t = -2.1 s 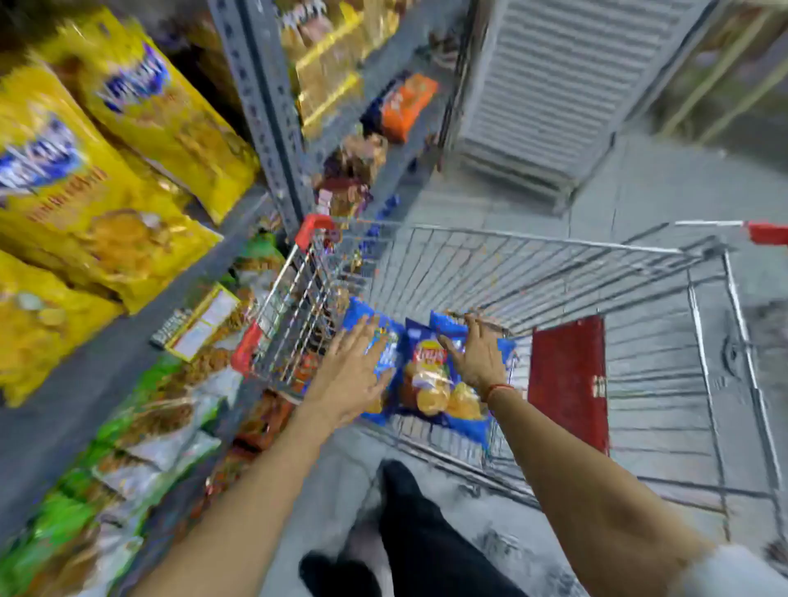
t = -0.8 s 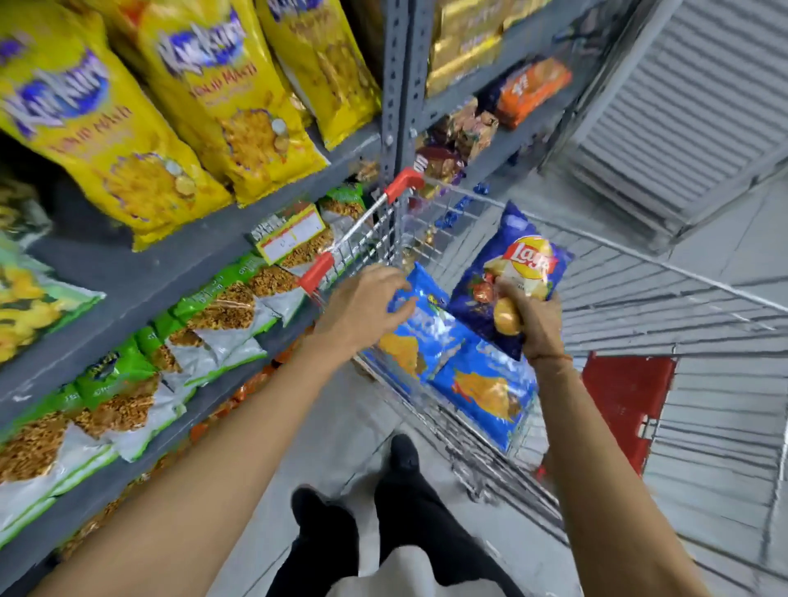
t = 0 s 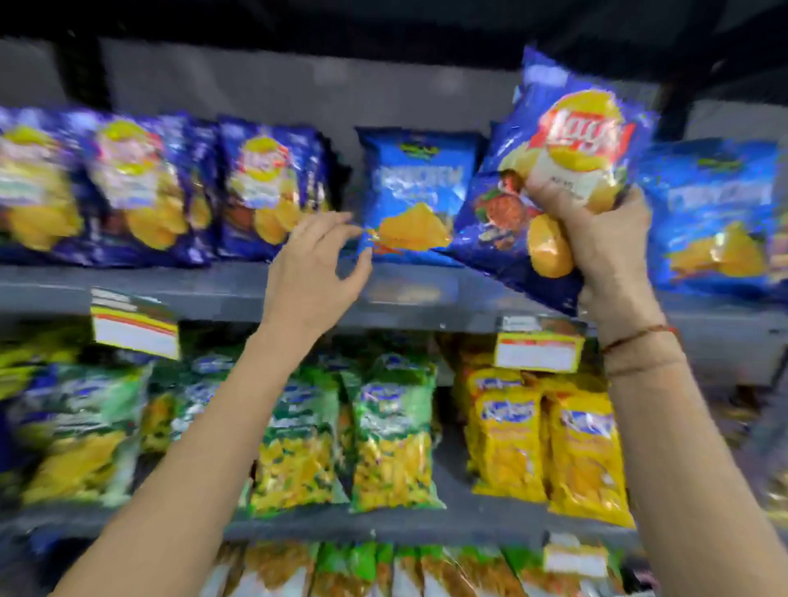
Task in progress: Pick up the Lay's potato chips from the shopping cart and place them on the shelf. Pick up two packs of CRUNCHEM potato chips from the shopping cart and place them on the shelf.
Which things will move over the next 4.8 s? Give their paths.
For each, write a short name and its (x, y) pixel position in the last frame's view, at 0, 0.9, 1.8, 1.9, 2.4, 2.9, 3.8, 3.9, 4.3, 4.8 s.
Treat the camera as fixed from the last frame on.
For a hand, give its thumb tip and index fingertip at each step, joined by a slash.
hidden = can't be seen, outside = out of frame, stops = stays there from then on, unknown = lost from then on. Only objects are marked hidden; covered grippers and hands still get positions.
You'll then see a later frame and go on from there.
dark blue Lay's chips bag: (554, 185) (274, 201) hidden hidden hidden hidden hidden hidden hidden hidden
left hand: (362, 251)/(354, 238) (264, 301)/(253, 292) (562, 430)/(552, 415) (624, 499)/(612, 481) outside outside outside outside outside outside/(769, 315)
right hand: (531, 180)/(567, 173) (257, 208)/(303, 193) (632, 373)/(669, 354) (702, 470)/(737, 460) outside outside outside outside outside outside

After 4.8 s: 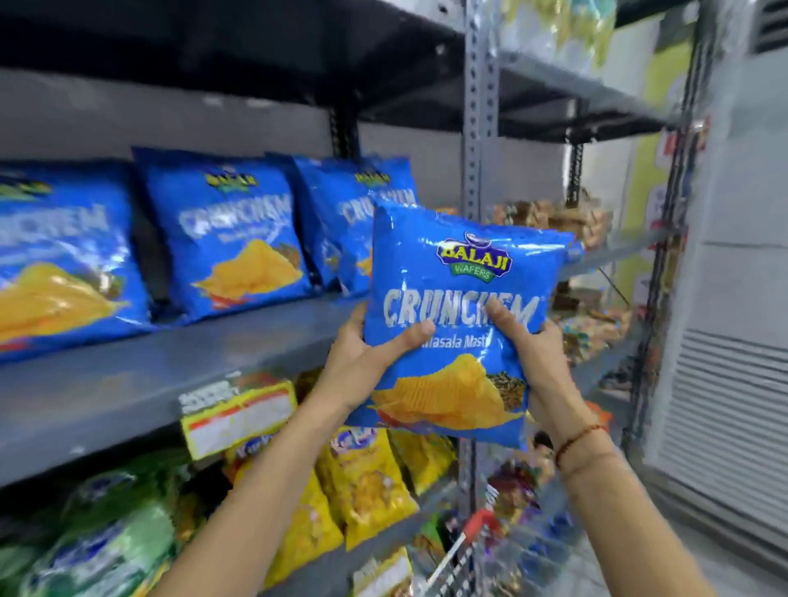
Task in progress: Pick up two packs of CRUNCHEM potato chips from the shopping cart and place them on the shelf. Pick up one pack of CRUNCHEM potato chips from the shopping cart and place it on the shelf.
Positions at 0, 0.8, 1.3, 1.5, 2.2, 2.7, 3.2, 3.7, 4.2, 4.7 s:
pair of blue CRUNCHEM chips bags: (458, 325) (253, 241) stops
blue CRUNCHEM chips bag: outside outside outside outside outside outside outside outside (497, 354) (153, 164)
left hand: (434, 336)/(411, 308) (230, 236)/(214, 228) (215, 235)/(159, 230) (264, 257)/(228, 228) outside outside outside outside (449, 365)/(435, 359) (66, 170)/(67, 188)
right hand: (483, 307)/(486, 302) (276, 208)/(290, 205) (318, 219)/(339, 225) (385, 256)/(394, 259) outside outside outside outside (506, 368)/(524, 354) (177, 175)/(225, 188)

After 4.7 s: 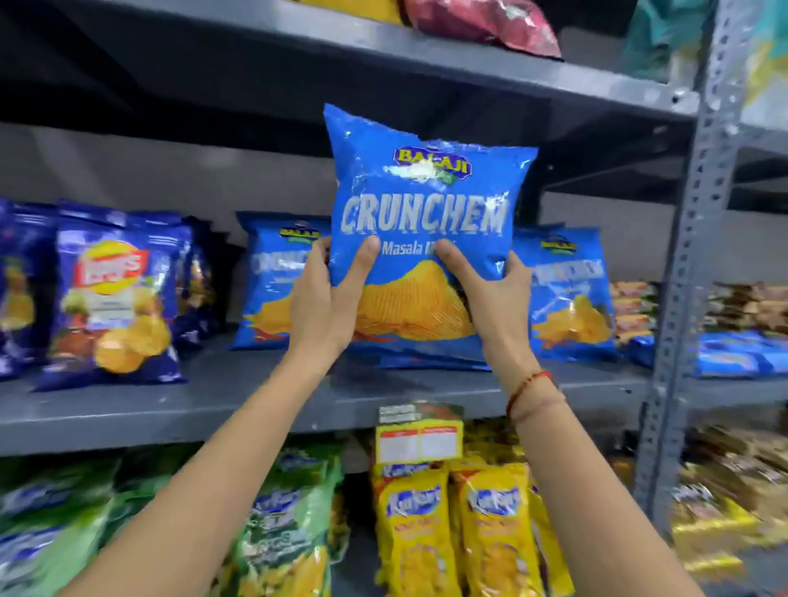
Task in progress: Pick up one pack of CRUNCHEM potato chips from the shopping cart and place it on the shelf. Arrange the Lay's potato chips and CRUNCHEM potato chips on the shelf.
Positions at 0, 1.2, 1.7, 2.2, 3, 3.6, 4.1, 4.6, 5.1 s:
dark blue Lay's chips bag: (113, 302) (113, 302) (113, 302) (134, 297) (116, 292) (107, 295) (98, 298) stops
blue CRUNCHEM chips bag: (422, 236) (304, 294) (309, 296) (309, 296) (309, 296) (309, 296) (305, 294) (307, 294) (301, 286)
left hand: (376, 239)/(364, 247) (265, 297)/(237, 288) (108, 378)/(103, 382) (63, 420)/(66, 408) (66, 422)/(67, 410) (60, 414)/(65, 405) (255, 281)/(233, 270) (274, 279)/(252, 283) (279, 290)/(261, 283)
right hand: (435, 245)/(458, 255) (316, 286)/(376, 264) (139, 313)/(208, 272) (101, 350)/(148, 333) (60, 343)/(143, 312) (118, 337)/(177, 310) (346, 274)/(382, 275) (350, 260)/(357, 290) (337, 267)/(344, 275)

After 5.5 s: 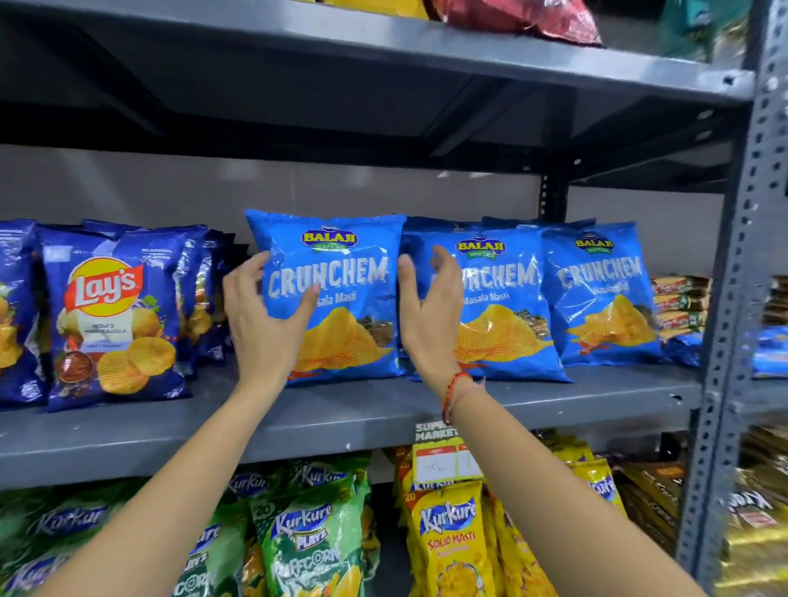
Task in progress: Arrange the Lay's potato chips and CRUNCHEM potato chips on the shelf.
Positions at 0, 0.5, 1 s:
pair of blue CRUNCHEM chips bags: (490, 303) (478, 301) (481, 290)
left hand: (315, 284)/(268, 254) (481, 310)/(413, 308) (483, 341)/(430, 302)
right hand: (406, 258)/(432, 247) (500, 298)/(537, 296) (499, 308)/(514, 296)

